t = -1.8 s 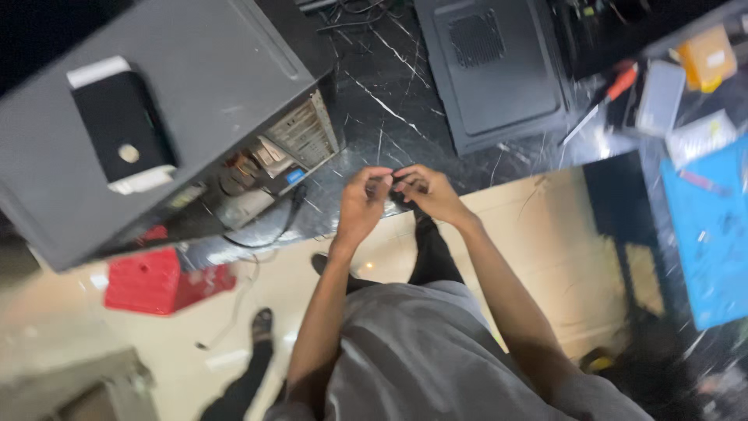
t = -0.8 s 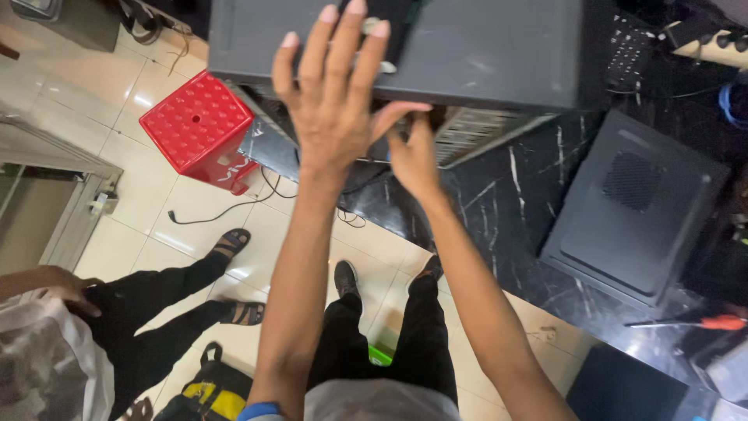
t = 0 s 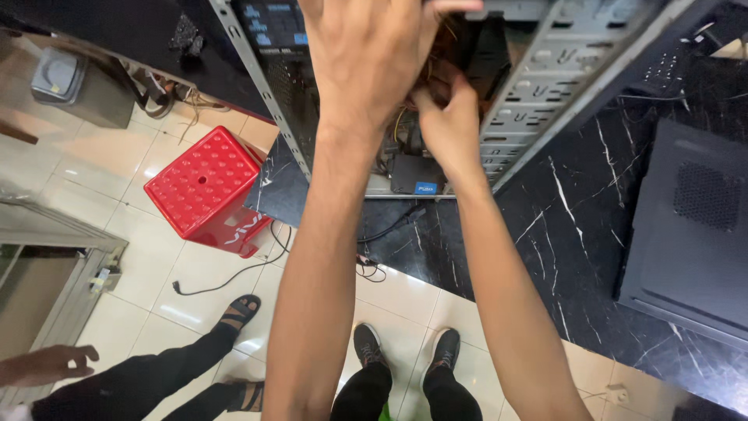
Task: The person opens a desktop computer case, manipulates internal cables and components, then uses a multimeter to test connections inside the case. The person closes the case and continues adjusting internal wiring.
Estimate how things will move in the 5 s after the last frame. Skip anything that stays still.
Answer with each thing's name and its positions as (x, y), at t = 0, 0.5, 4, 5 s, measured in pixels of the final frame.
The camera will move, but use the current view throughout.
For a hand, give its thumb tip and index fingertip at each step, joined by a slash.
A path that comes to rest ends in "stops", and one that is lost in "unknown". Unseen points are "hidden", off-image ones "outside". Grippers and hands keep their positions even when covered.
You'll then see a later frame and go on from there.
gray desktop computer case: (427, 76) (427, 50) hidden (421, 59)
multicolored power cable bundle: (435, 70) (432, 46) (427, 56) hidden
left hand: (479, 5)/(406, 24) outside unknown
right hand: (412, 88)/(416, 67) (421, 75)/(415, 67) (425, 64)/(408, 43) (421, 73)/(409, 57)

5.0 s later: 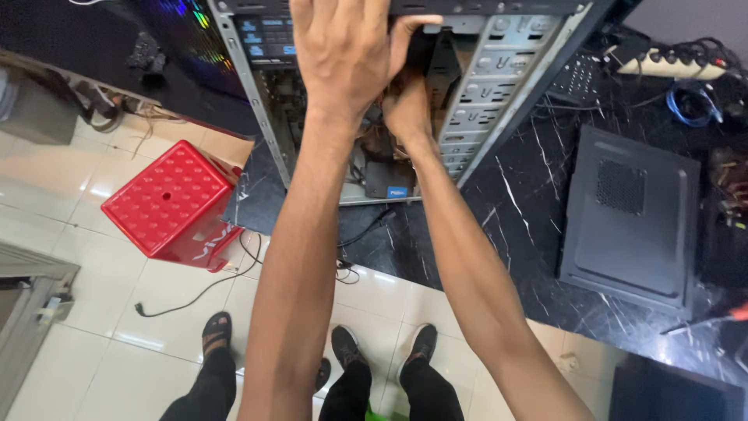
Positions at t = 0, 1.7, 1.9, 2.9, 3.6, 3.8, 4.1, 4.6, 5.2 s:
gray desktop computer case: (392, 88) hidden (386, 104) (401, 82) (406, 47) (405, 35) (404, 30) (405, 44) (405, 63)
right hand: (387, 93)/(376, 79) (384, 90)/(377, 95) (386, 101)/(385, 80) (379, 102)/(387, 85) (387, 105)/(385, 95) (385, 110)/(382, 88) (388, 105)/(387, 106) (397, 112)/(389, 115) (380, 103)/(385, 104)

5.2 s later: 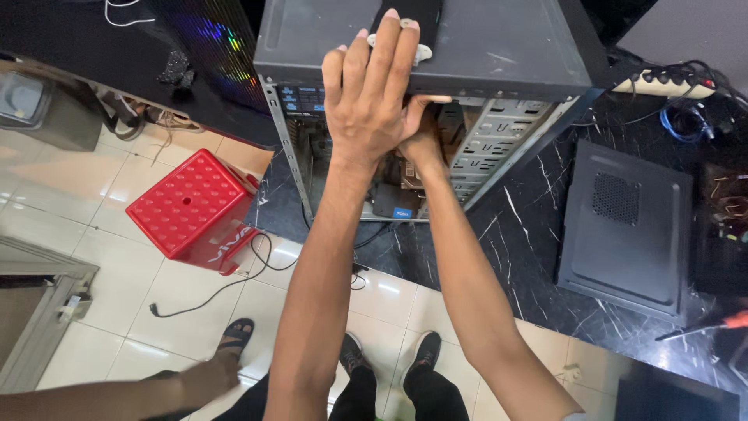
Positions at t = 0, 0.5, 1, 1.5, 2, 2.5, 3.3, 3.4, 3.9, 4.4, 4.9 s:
gray desktop computer case: (415, 94) (411, 106) (416, 102) (416, 104) (419, 108) (417, 108) (409, 118) (412, 119) (401, 125) (406, 114) (351, 110)
left hand: (439, 96)/(411, 30) (445, 115)/(411, 46) (443, 129)/(415, 60) (441, 126)/(416, 64) (444, 137)/(419, 77) (442, 131)/(419, 80) (439, 137)/(417, 82) (441, 142)/(418, 83) (451, 151)/(415, 85) (458, 141)/(421, 80) (452, 134)/(407, 89)
right hand: (391, 122)/(395, 123) (400, 137)/(396, 128) (399, 134)/(401, 128) (397, 138)/(398, 137) (399, 140)/(394, 135) (399, 143)/(398, 141) (399, 143)/(401, 132) (400, 148)/(397, 146) (407, 143)/(405, 154) (400, 136)/(394, 132) (411, 171)/(414, 146)

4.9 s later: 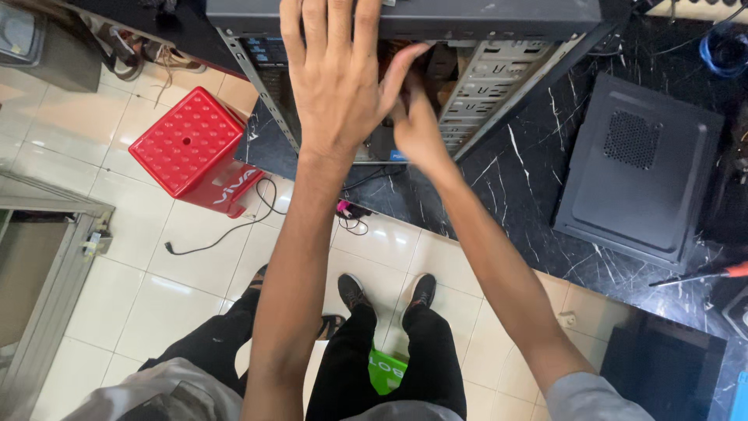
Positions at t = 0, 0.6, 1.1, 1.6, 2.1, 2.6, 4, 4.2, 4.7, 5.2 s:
gray desktop computer case: (397, 64) (397, 64) (397, 64) (397, 64) (397, 64) (404, 26) (477, 87) (490, 136) (481, 139) (481, 139)
black and white digital tester: outside outside (644, 44) (628, 211) (611, 199) stops
multicolored power cable bundle: hidden (395, 85) (395, 85) (395, 85) (395, 85) (395, 85) (395, 85) (395, 85) (395, 85) (487, 123)
left hand: (427, 49)/outside (400, 104)/(322, 27) (524, 190)/(532, 192) (602, 224)/(585, 220) (490, 186)/(485, 200) (359, 189)/(363, 174) (364, 79)/(352, 94) (405, 91)/(392, 105) (446, 98)/(420, 74) (477, 174)/(465, 135)
right hand: (396, 103)/(401, 75) (396, 55)/outside (594, 97)/(622, 55) (637, 191)/(651, 200) (604, 144)/(632, 128) (493, 72)/(625, 47) (610, 7)/(645, 24) (590, 70)/(617, 92) (551, 77)/(559, 70) (469, 137)/(487, 130)

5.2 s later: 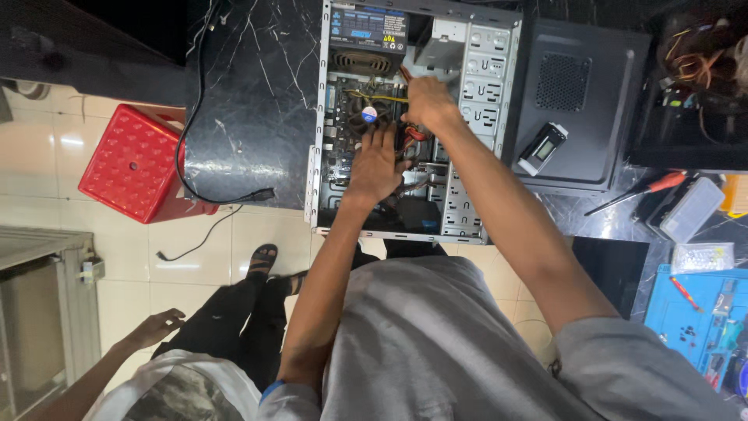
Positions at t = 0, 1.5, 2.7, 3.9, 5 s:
left hand: (412, 167)/(394, 129) (372, 71)/(395, 34) (379, 74)/(401, 35) (378, 75)/(400, 36) (380, 82)/(406, 37)
right hand: (399, 128)/(416, 115) (413, 136)/(410, 144) (404, 145)/(418, 136) (409, 148)/(414, 144) (410, 146)/(417, 143)

